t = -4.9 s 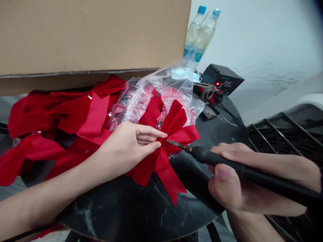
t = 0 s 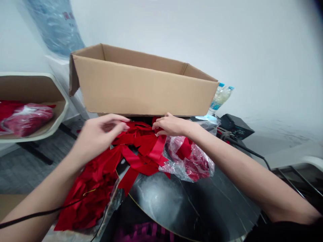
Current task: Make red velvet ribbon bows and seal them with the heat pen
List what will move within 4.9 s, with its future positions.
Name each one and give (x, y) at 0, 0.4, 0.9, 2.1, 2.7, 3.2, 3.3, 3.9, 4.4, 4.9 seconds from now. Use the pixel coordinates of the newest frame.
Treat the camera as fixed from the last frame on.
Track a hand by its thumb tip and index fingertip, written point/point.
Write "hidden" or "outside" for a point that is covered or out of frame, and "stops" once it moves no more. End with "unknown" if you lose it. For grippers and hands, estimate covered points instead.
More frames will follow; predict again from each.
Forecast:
red velvet ribbon bow: (153, 135) (161, 128) (140, 95) (172, 163) (179, 167) (177, 167) (176, 165) (177, 161) (176, 162) (186, 173)
small red velvet strip: (185, 148) (185, 148) (185, 146) (181, 156) (197, 169) (185, 163) (184, 162) (183, 156) (182, 173) (204, 181)
left hand: (129, 125)/(130, 123) (167, 126)/(165, 121) (151, 92)/(156, 98) (172, 160)/(181, 152) (184, 176)/(179, 167) (182, 169)/(178, 158) (180, 167)/(177, 159) (183, 155)/(181, 151) (178, 163)/(177, 158) (196, 184)/(190, 169)
right hand: (157, 134)/(155, 132) (168, 121)/(165, 121) (189, 148)/(188, 146) (194, 178)/(179, 144) (194, 176)/(194, 171) (189, 165)/(188, 159) (189, 164)/(187, 157) (186, 156)/(183, 158) (192, 179)/(189, 180) (216, 182)/(212, 185)

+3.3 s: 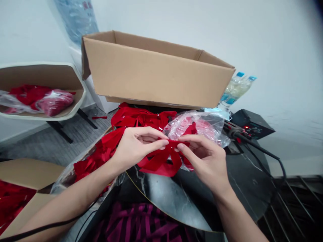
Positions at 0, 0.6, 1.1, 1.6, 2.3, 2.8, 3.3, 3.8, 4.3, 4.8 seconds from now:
red velvet ribbon bow: (170, 149) (172, 146) (172, 149) (179, 159) (184, 149) (184, 148) (184, 148) (187, 146) (188, 144) (188, 148)
small red velvet strip: (176, 144) (176, 141) (176, 160) (194, 166) (188, 147) (189, 149) (189, 150) (191, 148) (192, 147) (191, 150)
left hand: (169, 147)/(168, 140) (176, 137)/(175, 134) (173, 148)/(173, 143) (185, 167)/(182, 153) (190, 149)/(184, 147) (190, 142)/(177, 145) (192, 143)/(181, 145) (195, 142)/(189, 141) (195, 142)/(190, 139) (193, 145)/(188, 139)
right hand: (180, 146)/(179, 139) (179, 140)/(176, 142) (184, 164)/(182, 165) (206, 167)/(202, 170) (192, 153)/(189, 156) (192, 156)/(190, 159) (194, 156)/(190, 157) (197, 153)/(195, 159) (196, 152)/(195, 157) (197, 156)/(199, 164)

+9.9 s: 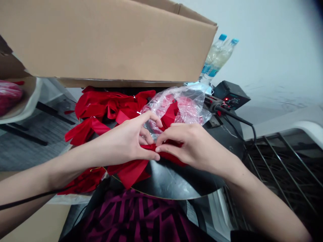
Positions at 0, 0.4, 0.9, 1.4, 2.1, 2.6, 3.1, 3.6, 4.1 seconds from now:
red velvet ribbon bow: (155, 149) (157, 149) (160, 138) (158, 126) (159, 120) (161, 128) (164, 129) (168, 122) (173, 128)
small red velvet strip: (157, 149) (158, 148) (162, 140) (159, 128) (163, 123) (161, 128) (164, 129) (169, 123) (174, 128)
left hand: (160, 155)/(161, 128) (164, 154)/(166, 127) (164, 140)/(160, 122) (160, 125)/(154, 109) (162, 116)/(153, 106) (161, 129)/(160, 119) (162, 127)/(168, 125) (168, 123)/(170, 120) (170, 131)/(174, 126)
right hand: (159, 147)/(158, 148) (163, 146)/(157, 149) (172, 146)/(169, 145) (160, 138)/(157, 136) (186, 163)/(182, 164) (164, 129)/(163, 138) (165, 128)/(163, 136) (202, 128)/(199, 136) (178, 133)/(179, 129)

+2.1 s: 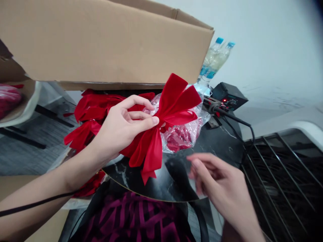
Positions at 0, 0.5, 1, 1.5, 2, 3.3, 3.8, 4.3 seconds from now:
black heat pen: (226, 114) (226, 114) (226, 114) (226, 114) (226, 114) (227, 113) (251, 128) (213, 136)
red velvet ribbon bow: (158, 123) (160, 131) (164, 132) (168, 125) (173, 130) (177, 121) (169, 125) (168, 129)
small red velvet strip: (163, 126) (161, 131) (164, 132) (168, 125) (174, 130) (177, 122) (169, 125) (169, 130)
left hand: (161, 119)/(152, 109) (161, 131)/(160, 121) (161, 130)/(167, 127) (167, 125)/(169, 123) (170, 133)/(173, 128) (178, 122)/(179, 118) (171, 126)/(173, 122) (170, 129)/(173, 127)
right hand: (186, 165)/(182, 166) (163, 132)/(163, 140) (164, 130)/(163, 139) (201, 130)/(198, 137) (178, 135)/(179, 131) (216, 110)/(224, 108) (257, 127)/(257, 124) (194, 138)/(199, 137)

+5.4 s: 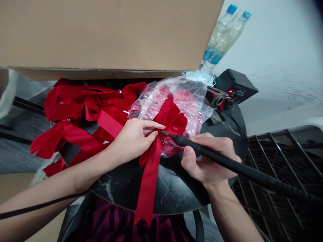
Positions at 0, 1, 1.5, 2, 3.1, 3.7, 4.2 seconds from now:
black heat pen: (212, 155) (210, 164) (209, 165) (293, 126) (232, 102) (231, 106) (231, 106)
red velvet ribbon bow: (160, 131) (160, 132) (160, 132) (160, 130) (162, 131) (39, 147) hidden
small red velvet strip: (160, 132) (160, 132) (160, 132) (160, 130) (163, 132) (36, 146) hidden
left hand: (161, 132)/(168, 128) (160, 132)/(168, 128) (159, 133)/(168, 128) (160, 132)/(165, 125) (163, 133)/(170, 125) (12, 164)/(38, 122) unknown
right hand: (184, 145)/(189, 141) (183, 151)/(189, 148) (180, 150)/(183, 148) (288, 121)/(300, 128) (221, 99)/(224, 97) (216, 143)/(214, 143) (146, 135)/(149, 136)

